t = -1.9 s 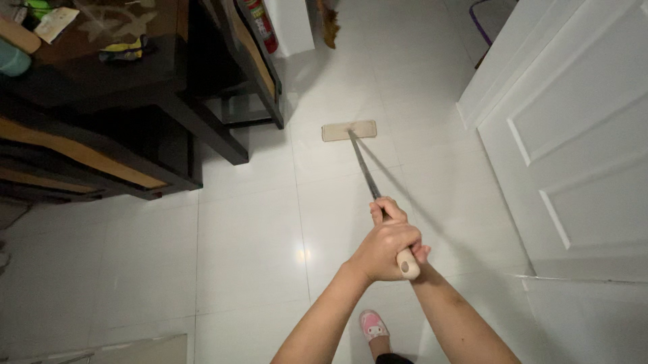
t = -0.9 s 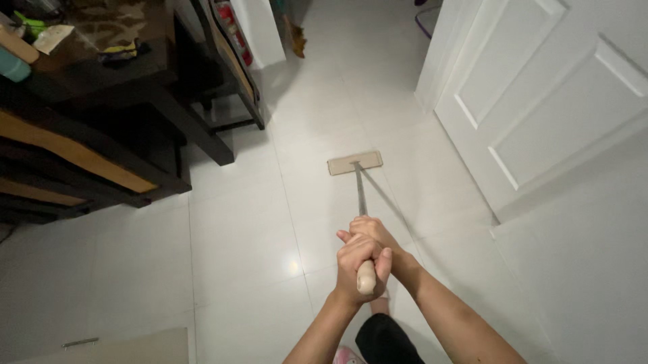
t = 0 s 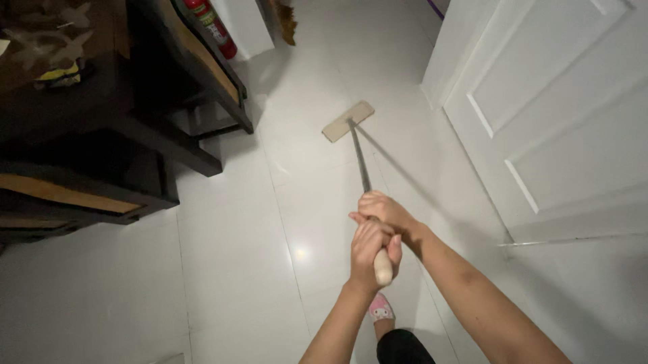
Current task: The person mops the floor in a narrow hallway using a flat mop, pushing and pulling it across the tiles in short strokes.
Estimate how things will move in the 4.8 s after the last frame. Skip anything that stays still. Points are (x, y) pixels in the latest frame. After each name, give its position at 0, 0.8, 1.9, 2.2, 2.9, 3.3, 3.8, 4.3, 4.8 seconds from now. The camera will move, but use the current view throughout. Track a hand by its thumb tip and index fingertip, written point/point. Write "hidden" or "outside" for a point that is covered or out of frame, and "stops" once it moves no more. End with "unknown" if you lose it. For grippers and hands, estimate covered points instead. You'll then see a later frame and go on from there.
flat mop with beige pad and grey pole: (362, 168) (382, 193) (403, 195) (398, 146) (415, 159) (415, 228) (410, 229) (416, 161) (422, 143)
left hand: (396, 234)/(389, 245) (417, 280)/(401, 280) (414, 265)/(407, 270) (414, 215)/(405, 212) (431, 233)/(423, 215) (410, 289)/(406, 290) (448, 323)/(427, 337) (432, 241)/(415, 242) (442, 233)/(433, 225)
right hand: (351, 219)/(371, 223) (357, 239)/(373, 243) (365, 250)/(389, 253) (381, 214)/(382, 208) (386, 201)/(402, 209) (373, 280)/(390, 275) (382, 273)/(406, 290) (381, 207)/(396, 217) (399, 201)/(403, 206)

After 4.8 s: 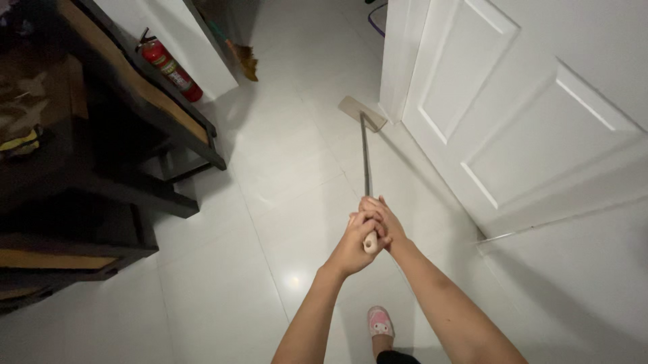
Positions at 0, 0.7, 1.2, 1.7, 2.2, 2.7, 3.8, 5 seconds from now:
flat mop with beige pad and grey pole: (367, 164) (397, 286) (396, 299) (389, 248) (390, 232) (430, 326) outside outside
left hand: (390, 242)/(382, 236) outside outside (386, 327)/(382, 345) (418, 317)/(409, 325) outside outside outside
right hand: (359, 217)/(363, 221) (389, 312)/(393, 304) (359, 336)/(384, 353) (348, 304)/(371, 315) (369, 284)/(389, 296) outside outside outside

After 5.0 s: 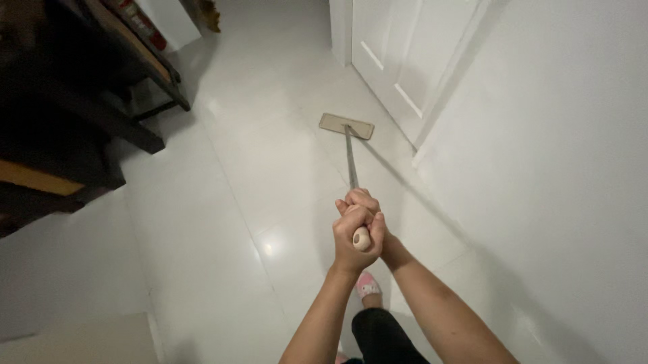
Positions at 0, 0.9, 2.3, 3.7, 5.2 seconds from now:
flat mop with beige pad and grey pole: (351, 166) (355, 176) (365, 207) (411, 194) (341, 256)
left hand: (378, 214)/(369, 228) (388, 236)/(375, 252) (395, 273)/(378, 290) (462, 274)/(457, 276) (361, 321)/(369, 339)
right hand: (339, 200)/(354, 209) (343, 226)/(365, 230) (347, 275)/(356, 265) (409, 244)/(413, 242) (332, 313)/(356, 311)

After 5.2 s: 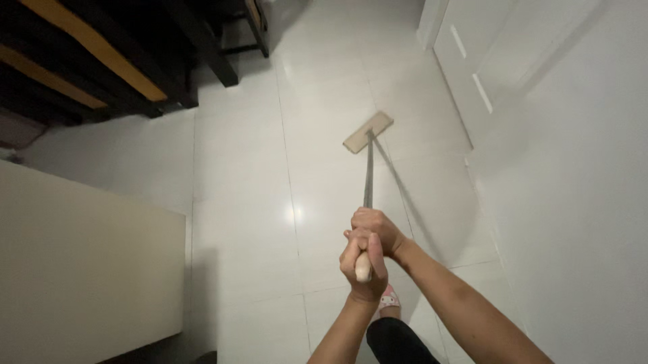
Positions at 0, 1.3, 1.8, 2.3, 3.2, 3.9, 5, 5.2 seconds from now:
flat mop with beige pad and grey pole: (370, 180) (355, 221) (354, 223) (366, 130) (346, 137) (312, 139) (298, 119) (279, 142)
left hand: (372, 235)/(373, 253) (404, 322)/(379, 330) (400, 325)/(380, 331) (415, 217)/(392, 218) (397, 200)/(383, 212) (342, 186)/(338, 208) (332, 166)/(326, 179) (322, 189)/(312, 205)
right hand: (345, 232)/(367, 236) (360, 288)/(356, 275) (349, 277)/(361, 280) (366, 176)/(371, 181) (349, 186)/(353, 191) (305, 190)/(328, 196) (300, 179)/(308, 174) (293, 193)/(293, 193)

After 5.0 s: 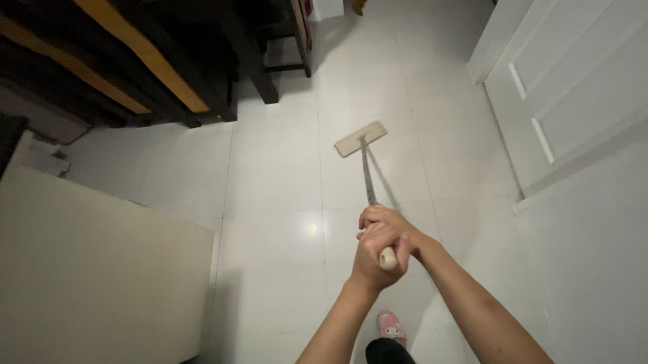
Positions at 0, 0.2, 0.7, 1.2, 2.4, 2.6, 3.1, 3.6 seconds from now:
flat mop with beige pad and grey pole: (368, 178) (350, 203) (341, 204) (371, 165) (300, 267) (296, 267) (281, 228) (310, 174)
left hand: (404, 237)/(397, 250) (396, 264)/(384, 281) (396, 279)/(391, 282) (438, 234)/(431, 238) (343, 327)/(333, 350) (329, 327)/(321, 348) (300, 259)/(296, 280) (362, 204)/(351, 221)
right hand: (360, 233)/(367, 230) (356, 252)/(354, 252) (340, 251)/(356, 256) (375, 200)/(386, 214) (320, 314)/(317, 303) (316, 315)/(319, 307) (291, 275)/(291, 272) (328, 214)/(325, 212)

